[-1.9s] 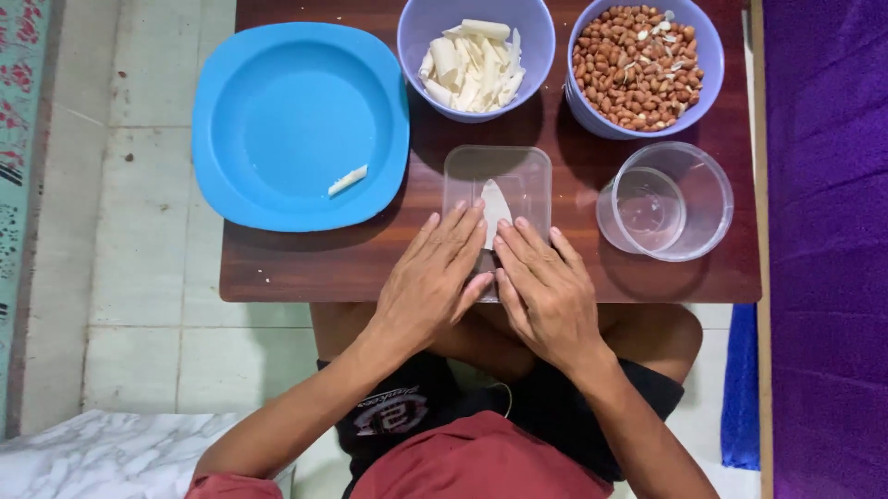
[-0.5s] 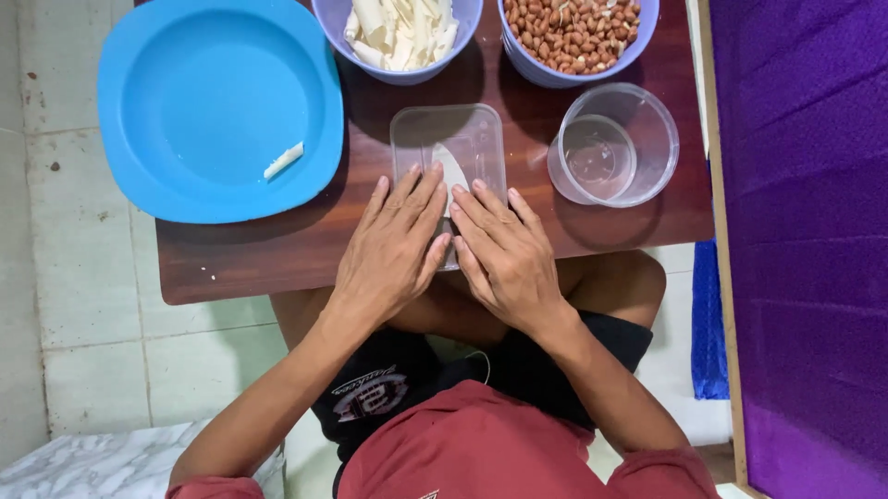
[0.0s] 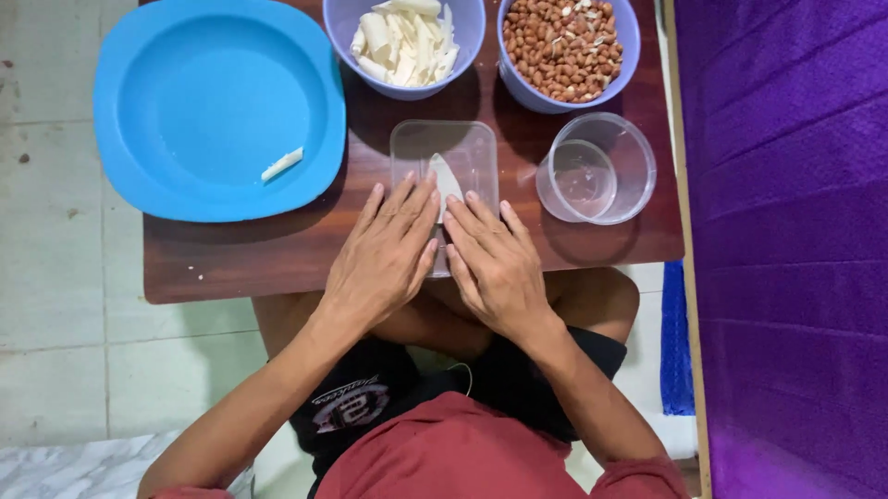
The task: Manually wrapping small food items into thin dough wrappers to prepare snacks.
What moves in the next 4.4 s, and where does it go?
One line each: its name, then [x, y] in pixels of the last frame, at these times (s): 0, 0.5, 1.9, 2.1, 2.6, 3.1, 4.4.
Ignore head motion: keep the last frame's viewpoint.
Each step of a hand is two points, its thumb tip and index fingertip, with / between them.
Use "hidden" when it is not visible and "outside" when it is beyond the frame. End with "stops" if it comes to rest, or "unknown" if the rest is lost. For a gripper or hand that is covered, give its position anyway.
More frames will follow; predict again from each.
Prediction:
thin white dough wrapper: [444, 184] [443, 185] [464, 215] [464, 215] [464, 215] [464, 215] [445, 187]
small peanut: hidden hidden hidden hidden hidden [561, 62] [448, 218]
left hand: [438, 240]/[440, 194] [442, 243]/[439, 195] [501, 118]/[525, 63] [498, 119]/[524, 62] [484, 130]/[502, 79] [487, 133]/[511, 94] [437, 221]/[438, 222]
right hand: [448, 248]/[442, 216] [447, 247]/[442, 216] [544, 74]/[544, 62] [541, 78]/[543, 57] [575, 66]/[569, 62] [577, 73]/[555, 57] [457, 215]/[451, 213]

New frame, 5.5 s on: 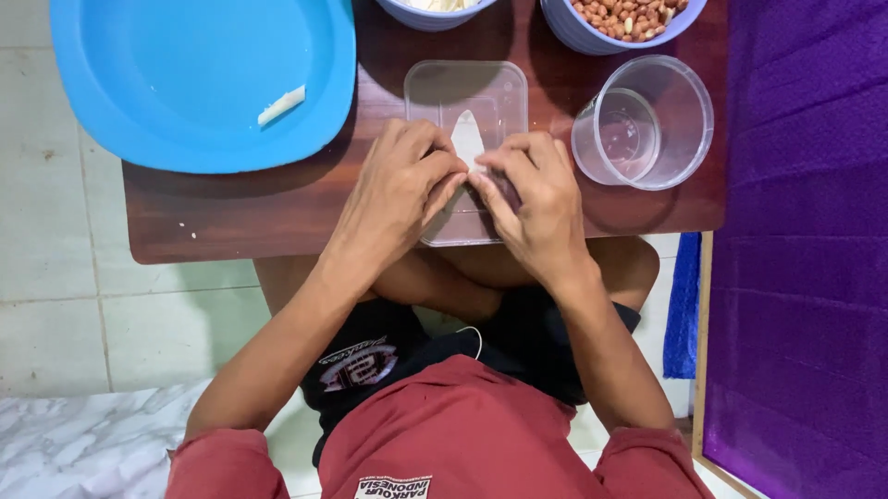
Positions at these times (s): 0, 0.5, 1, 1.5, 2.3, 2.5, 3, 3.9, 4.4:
left hand: [462, 169]/[455, 176] [461, 173]/[463, 167] [467, 168]/[461, 171] [467, 169]/[465, 167] [467, 157]/[463, 158] [465, 156]/[461, 158] [466, 156]/[457, 152] [444, 140]/[449, 129] [476, 150]/[486, 123]
right hand: [475, 170]/[480, 162] [473, 170]/[473, 169] [472, 173]/[476, 170] [476, 166]/[475, 165] [475, 156]/[477, 159] [474, 157]/[477, 160] [474, 149]/[476, 154] [465, 147]/[470, 148] [483, 144]/[467, 161]

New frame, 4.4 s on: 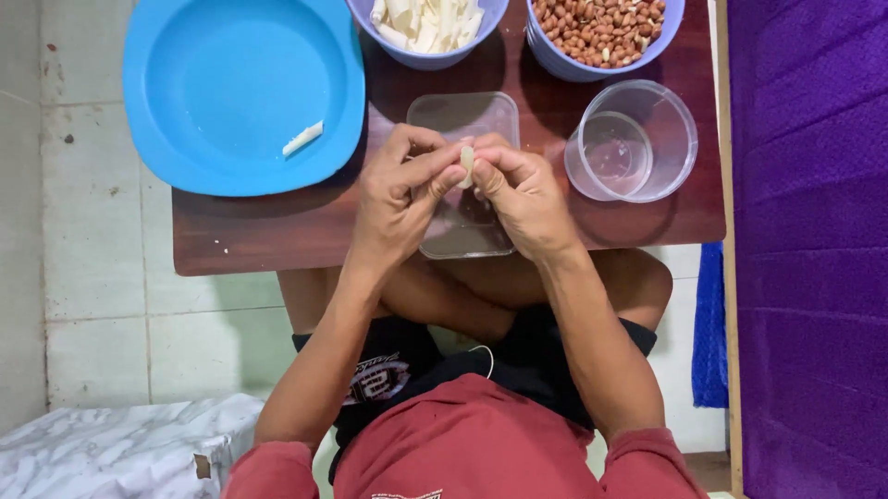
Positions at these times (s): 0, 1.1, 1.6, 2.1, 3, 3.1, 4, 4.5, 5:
thin white dough wrapper: [466, 164] [468, 158] [497, 159] [568, 161] [576, 178] [577, 179] [578, 173] stops
left hand: [462, 166]/[469, 141] [474, 158]/[472, 159] [503, 158]/[498, 162] [571, 158]/[565, 176] [579, 175]/[570, 192] [578, 176]/[569, 192] [578, 185]/[576, 182] [580, 181]/[576, 171] [577, 181]/[574, 171]
right hand: [473, 162]/[460, 178] [496, 142]/[476, 161] [625, 167]/[593, 147] [649, 149]/[614, 173] [605, 175]/[591, 184] [605, 172]/[594, 185] [592, 176]/[594, 178] [598, 174]/[596, 173] [610, 171]/[599, 171]

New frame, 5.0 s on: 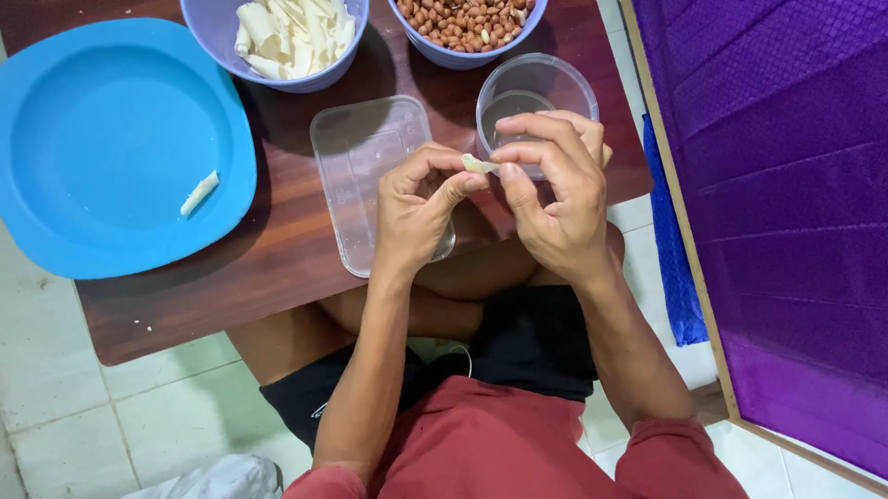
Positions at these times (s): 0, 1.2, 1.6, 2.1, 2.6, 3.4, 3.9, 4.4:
thin white dough wrapper: [477, 165] [475, 165] [465, 166] [462, 185] [473, 210] [292, 248] [179, 191] [191, 188]
left hand: [482, 173]/[477, 164] [483, 174]/[476, 165] [477, 173]/[467, 166] [487, 205]/[458, 187] [494, 247]/[467, 194] [273, 257]/[265, 244] [146, 205]/[154, 193] [159, 197]/[167, 199]
right hand: [503, 159]/[494, 161] [505, 166]/[488, 156] [495, 183]/[476, 166] [483, 208]/[467, 179] [481, 218]/[470, 209] [278, 265]/[264, 253] [154, 185]/[167, 189] [159, 181]/[165, 182]

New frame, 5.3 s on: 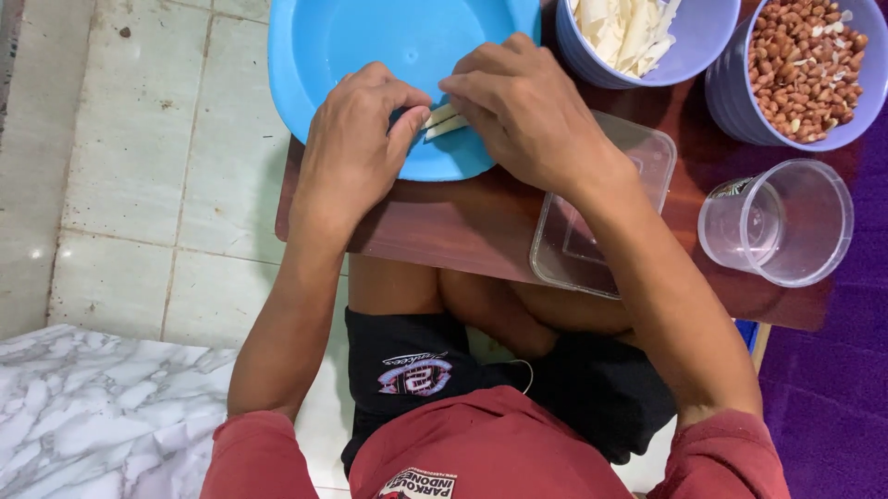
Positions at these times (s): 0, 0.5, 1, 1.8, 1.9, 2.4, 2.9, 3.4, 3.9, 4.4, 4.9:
thin white dough wrapper: hidden hidden hidden [665, 169] [646, 196] [633, 206] [608, 205] [623, 214] [614, 225] [624, 226] [627, 228]
left hand: [424, 109]/[427, 110] [538, 112]/[546, 96] [574, 44]/[613, 43] [657, 210]/[687, 128] [649, 229]/[677, 160] [630, 223]/[665, 167] [592, 200]/[616, 172] [623, 200]/[616, 205] [638, 205]/[590, 239] [640, 192]/[617, 224] [641, 198]/[609, 239]
right hand: [448, 93]/[439, 89] [639, 99]/[644, 88] [610, 155]/[609, 148] [696, 146]/[690, 112] [653, 198]/[659, 155] [626, 221]/[657, 167] [619, 210]/[641, 191] [639, 203]/[621, 211] [648, 204]/[624, 238] [652, 200]/[632, 239] [658, 205]/[632, 237]

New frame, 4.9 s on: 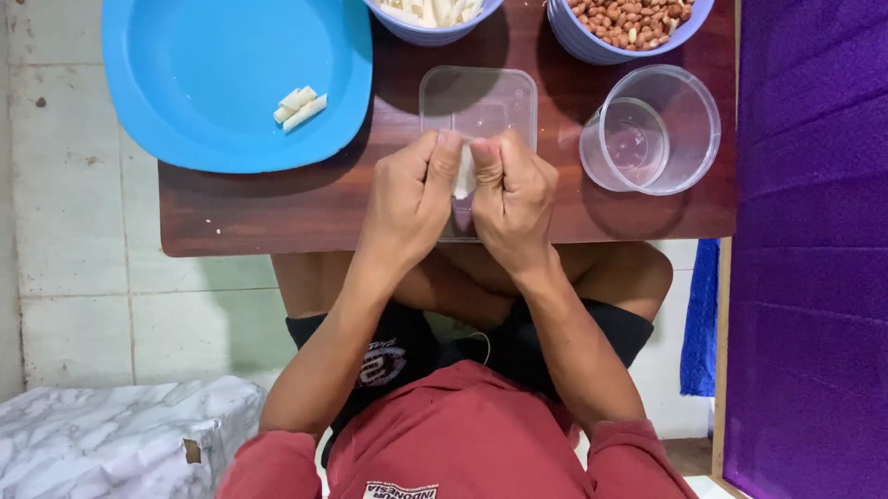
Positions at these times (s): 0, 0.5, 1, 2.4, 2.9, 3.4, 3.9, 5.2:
thin white dough wrapper: [463, 169] [478, 160] [469, 159] [458, 155] [437, 170] [405, 152] [369, 131] hidden
left hand: [451, 134]/[453, 183] [458, 135]/[469, 187] [451, 128]/[460, 177] [442, 148]/[459, 149] [421, 124]/[439, 163] [370, 107]/[394, 148] [354, 124]/[346, 66] [218, 92]/[231, 73]
right hand: [481, 139]/[483, 178] [511, 120]/[492, 177] [493, 115]/[484, 167] [479, 149]/[466, 127] [448, 156]/[444, 148] [492, 169]/[468, 143] [400, 122]/[390, 77] [341, 163]/[335, 160]

